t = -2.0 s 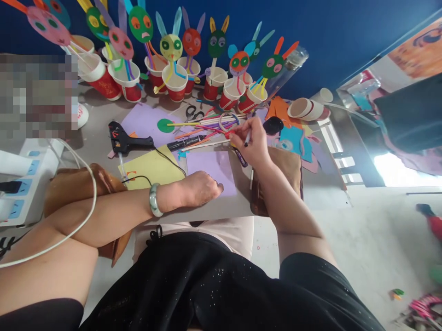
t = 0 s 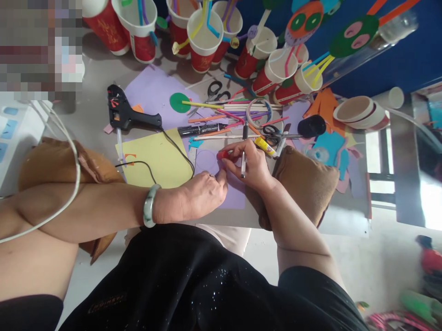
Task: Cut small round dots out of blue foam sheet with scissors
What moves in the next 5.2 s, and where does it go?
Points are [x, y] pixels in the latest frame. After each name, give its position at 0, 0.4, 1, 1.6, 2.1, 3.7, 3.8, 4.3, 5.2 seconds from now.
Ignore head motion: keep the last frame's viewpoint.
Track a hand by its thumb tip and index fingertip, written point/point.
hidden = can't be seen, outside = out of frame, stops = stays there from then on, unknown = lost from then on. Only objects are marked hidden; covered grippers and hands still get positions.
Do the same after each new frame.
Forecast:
clear pen with black grip: [244, 149] [243, 150] [243, 151] [242, 150] [245, 147] [271, 147] [264, 141] [232, 115] [247, 144]
left hand: [212, 186]/[218, 183] [217, 188]/[219, 183] [214, 186]/[219, 183] [222, 180]/[226, 174] [216, 179]/[223, 175] [214, 182]/[223, 175] [214, 182]/[223, 176] [216, 181]/[223, 177] [220, 183]/[228, 176]
right hand: [222, 160]/[236, 158] [219, 160]/[235, 158] [218, 160]/[234, 159] [218, 159]/[235, 158] [220, 159]/[234, 156] [259, 143]/[253, 126] unknown

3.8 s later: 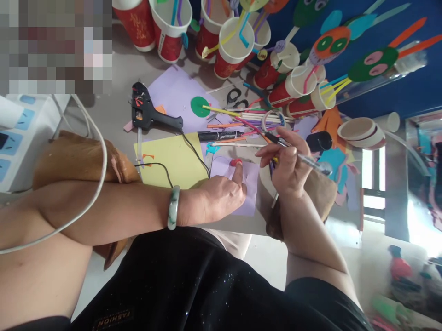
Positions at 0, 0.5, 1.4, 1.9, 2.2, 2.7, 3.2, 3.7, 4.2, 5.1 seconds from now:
clear pen with black grip: [285, 155] [255, 126] [265, 155] [261, 156] [262, 157] [261, 157] [268, 157] [292, 138] [254, 134] [258, 136]
left hand: [228, 189]/[234, 182] [230, 188]/[235, 184] [234, 190]/[240, 183] [236, 190]/[244, 181] [237, 190]/[245, 181] [236, 189]/[241, 182] [235, 191]/[241, 184] [232, 189]/[239, 184] stops

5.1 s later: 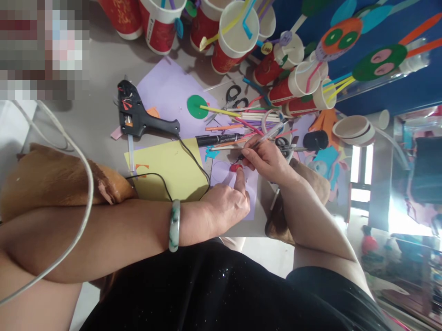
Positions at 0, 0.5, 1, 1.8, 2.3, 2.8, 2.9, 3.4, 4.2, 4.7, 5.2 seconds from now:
clear pen with black grip: [261, 141] [272, 153] [279, 174] [275, 192] [265, 200] [252, 210] [248, 216] [247, 218] [271, 184] [267, 183] [264, 181]
small red bottle cap: [236, 167] [236, 168] [235, 168] [235, 168] [236, 168] [235, 168] [235, 168] [236, 168] [236, 168] [238, 173] [241, 178]
left hand: [235, 196]/[237, 189] [234, 194]/[239, 188] [242, 193]/[247, 182] [240, 194]/[267, 172] [239, 197]/[266, 172] [241, 198]/[262, 172] [236, 197]/[264, 171] [228, 197]/[267, 168] [237, 190]/[257, 170] [255, 201]/[265, 194] [237, 219]/[231, 223]
right hand: [241, 149]/[244, 156] [251, 155]/[255, 159] [254, 166]/[257, 172] [247, 179]/[248, 181] [234, 184]/[242, 164] [227, 191]/[238, 169] [227, 190]/[236, 171] [231, 190]/[231, 180] [252, 171]/[248, 164] unknown

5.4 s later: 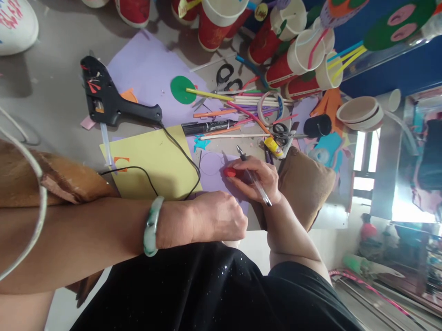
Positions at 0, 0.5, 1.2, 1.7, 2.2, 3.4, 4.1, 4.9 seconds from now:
clear pen with black grip: [254, 177] [250, 178] [249, 178] [247, 178] [248, 177] [246, 174] [246, 170] [245, 170]
left hand: [227, 216]/[223, 219] [224, 217]/[222, 218] [224, 216]/[224, 217] [226, 215]/[224, 216] [230, 204]/[228, 204] [231, 194]/[236, 183] stops

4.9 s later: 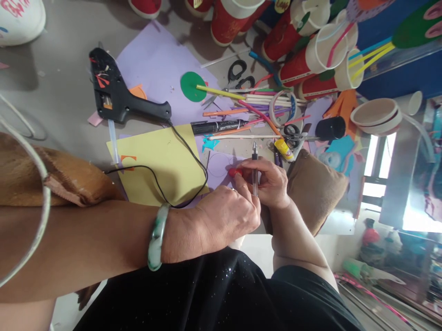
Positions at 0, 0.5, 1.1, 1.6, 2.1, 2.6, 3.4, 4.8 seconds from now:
clear pen with black grip: [255, 173] [254, 173] [265, 174] [297, 157] [260, 135] [256, 137] [273, 153] [265, 211]
left hand: [239, 198]/[245, 185] [240, 197]/[242, 186] [238, 198]/[240, 189] [235, 197]/[241, 188] [233, 199]/[236, 196] [233, 200]/[234, 197] [235, 200]/[241, 192] [239, 199]/[268, 178]
right hand: [233, 174]/[239, 165] [232, 176]/[238, 166] [243, 177]/[246, 161] [276, 156]/[258, 153] [238, 146]/[239, 155] [232, 154]/[237, 159] [247, 156]/[248, 161] [232, 194]/[235, 175]

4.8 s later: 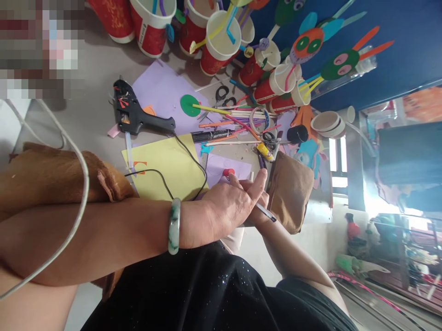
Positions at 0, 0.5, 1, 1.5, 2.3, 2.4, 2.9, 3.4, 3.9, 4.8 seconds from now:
clear pen with black grip: [257, 205] [261, 193] [267, 177] [274, 158] [226, 152] [228, 151] [241, 141] [239, 144] [253, 145] [249, 182]
left hand: [235, 194]/[256, 175] [228, 194]/[245, 182] [232, 196]/[250, 175] [236, 198]/[239, 186] [233, 199]/[237, 191] [234, 199]/[236, 191] [233, 198]/[238, 191] [233, 199]/[237, 190] [232, 197]/[238, 191] [234, 187]/[239, 180]

